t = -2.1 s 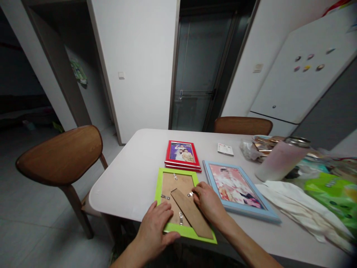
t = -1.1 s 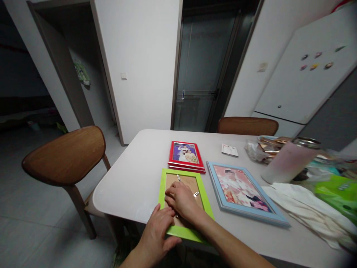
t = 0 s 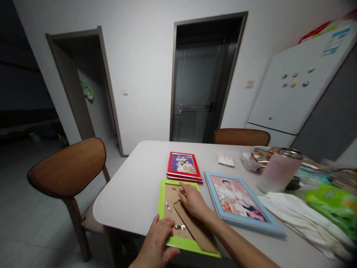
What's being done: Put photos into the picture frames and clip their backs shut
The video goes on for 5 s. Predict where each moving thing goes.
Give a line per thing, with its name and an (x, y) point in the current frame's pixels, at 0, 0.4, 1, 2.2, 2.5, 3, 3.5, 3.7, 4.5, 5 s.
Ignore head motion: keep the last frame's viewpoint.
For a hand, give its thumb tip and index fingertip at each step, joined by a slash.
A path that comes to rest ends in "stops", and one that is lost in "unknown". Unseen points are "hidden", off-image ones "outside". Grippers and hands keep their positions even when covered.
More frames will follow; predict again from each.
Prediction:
light brown backing board with stand: (183, 212) (183, 211) (171, 210) (133, 204) stops
blue photo of woman in gown: hidden hidden (190, 194) (190, 194) (187, 204) (155, 203) (157, 208) (157, 207) (192, 206) (190, 210)
left hand: (179, 253)/(176, 232) (177, 242)/(174, 220) (163, 204)/(160, 200) (156, 214)/(155, 199) (211, 243)/(204, 210) (138, 211)/(140, 197) (137, 221)/(141, 209) (147, 226)/(151, 209) (172, 215)/(169, 198) (178, 241)/(181, 214)
right hand: (181, 195)/(179, 187) (187, 217)/(184, 209) (185, 212)/(180, 201) (206, 206)/(205, 189) (204, 199)/(205, 184) (207, 207)/(205, 195) (196, 207)/(194, 197) (176, 205)/(175, 196) (202, 197)/(194, 191) (203, 199)/(193, 195)

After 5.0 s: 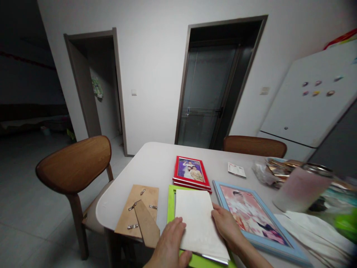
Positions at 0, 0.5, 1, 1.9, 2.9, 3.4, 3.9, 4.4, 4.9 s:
light brown backing board with stand: (139, 211) (139, 211) (141, 210) (197, 221) (194, 222) stops
left hand: (184, 256)/(188, 226) (187, 259)/(191, 234) (123, 235)/(128, 216) (186, 246)/(188, 238) outside/(188, 252) outside/(189, 249) outside/(188, 251) outside/(187, 253) outside/(186, 250)
right hand: (213, 212)/(201, 205) (205, 213)/(206, 206) (145, 238)/(146, 214) (211, 247)/(204, 231) (188, 222)/(183, 218) (184, 224)/(177, 223) (184, 224)/(176, 220) (201, 248)/(188, 243) (193, 209)/(188, 204)

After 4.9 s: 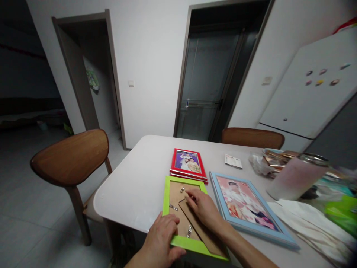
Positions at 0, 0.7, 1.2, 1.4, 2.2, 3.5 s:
lime green picture frame: (190, 214) (190, 214) (190, 214) (190, 214) (214, 193) (248, 203)
left hand: (183, 258)/(181, 237) (180, 254)/(182, 233) (180, 252)/(181, 236) (179, 254)/(180, 237) (220, 228)/(210, 211) (177, 201)/(173, 198)
right hand: (189, 200)/(184, 195) (184, 183)/(185, 185) (206, 210)/(202, 214) (206, 211)/(202, 215) (216, 217)/(204, 205) (184, 177)/(182, 173)

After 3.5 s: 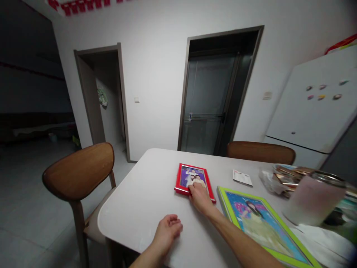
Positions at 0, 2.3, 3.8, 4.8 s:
red picture frame: (194, 180) (189, 234) stops
brown backing board with stand: hidden (189, 233) (188, 229) (157, 217)
purple wedding photo with cream back: (194, 179) hidden hidden (193, 232)
right hand: (190, 194)/(188, 190) (208, 231)/(202, 230) (191, 256)/(187, 258) (194, 236)/(191, 221)

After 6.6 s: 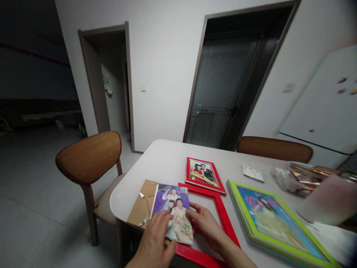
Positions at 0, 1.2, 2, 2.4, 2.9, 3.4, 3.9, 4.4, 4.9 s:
brown backing board with stand: (146, 205) (146, 205) (153, 204) (149, 214) (206, 220) (203, 219) stops
purple wedding photo with cream back: (172, 212) (206, 220) (207, 224) (207, 224) hidden hidden hidden hidden hidden
left hand: (169, 239)/(174, 215) (194, 250)/(194, 226) (137, 221)/(142, 208) (137, 245)/(142, 211) (207, 267)/(200, 218) (207, 264)/(198, 233) outside/(196, 243) outside/(196, 253) outside/(195, 252)
right hand: (186, 207)/(183, 201) (216, 208)/(208, 200) (153, 233)/(155, 212) (157, 238)/(152, 211) (226, 249)/(216, 230) (219, 237)/(212, 223) (218, 222)/(213, 219) (186, 213)/(184, 217) (186, 210)/(183, 215)

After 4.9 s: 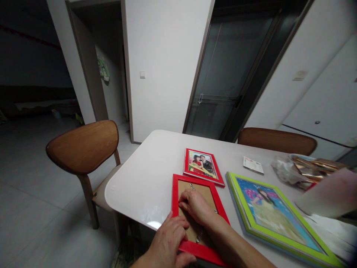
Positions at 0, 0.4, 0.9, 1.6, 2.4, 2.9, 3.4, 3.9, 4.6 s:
red picture frame: (200, 216) (200, 216) (200, 216) (200, 216) (199, 199) (294, 209) (283, 208) (280, 210) (280, 210)
brown backing board with stand: (199, 214) (199, 214) (199, 214) (199, 214) (174, 179) hidden hidden hidden hidden
purple wedding photo with cream back: hidden hidden hidden hidden (205, 197) (292, 206) (281, 205) stops
red picture frame with couple portrait: (202, 165) (202, 165) (202, 165) (202, 165) (202, 165) (202, 165) (202, 163) (191, 206) (181, 198)
left hand: (199, 264)/(190, 245) outside/(190, 243) (196, 262)/(189, 241) (189, 260)/(186, 241) unknown
right hand: (182, 203)/(179, 207) (191, 187)/(190, 190) (192, 194)/(191, 195) (202, 260)/(192, 237) (220, 212)/(202, 200) (320, 215)/(304, 210) (287, 246)/(288, 224) (257, 241)/(256, 221) (191, 222)/(185, 209)

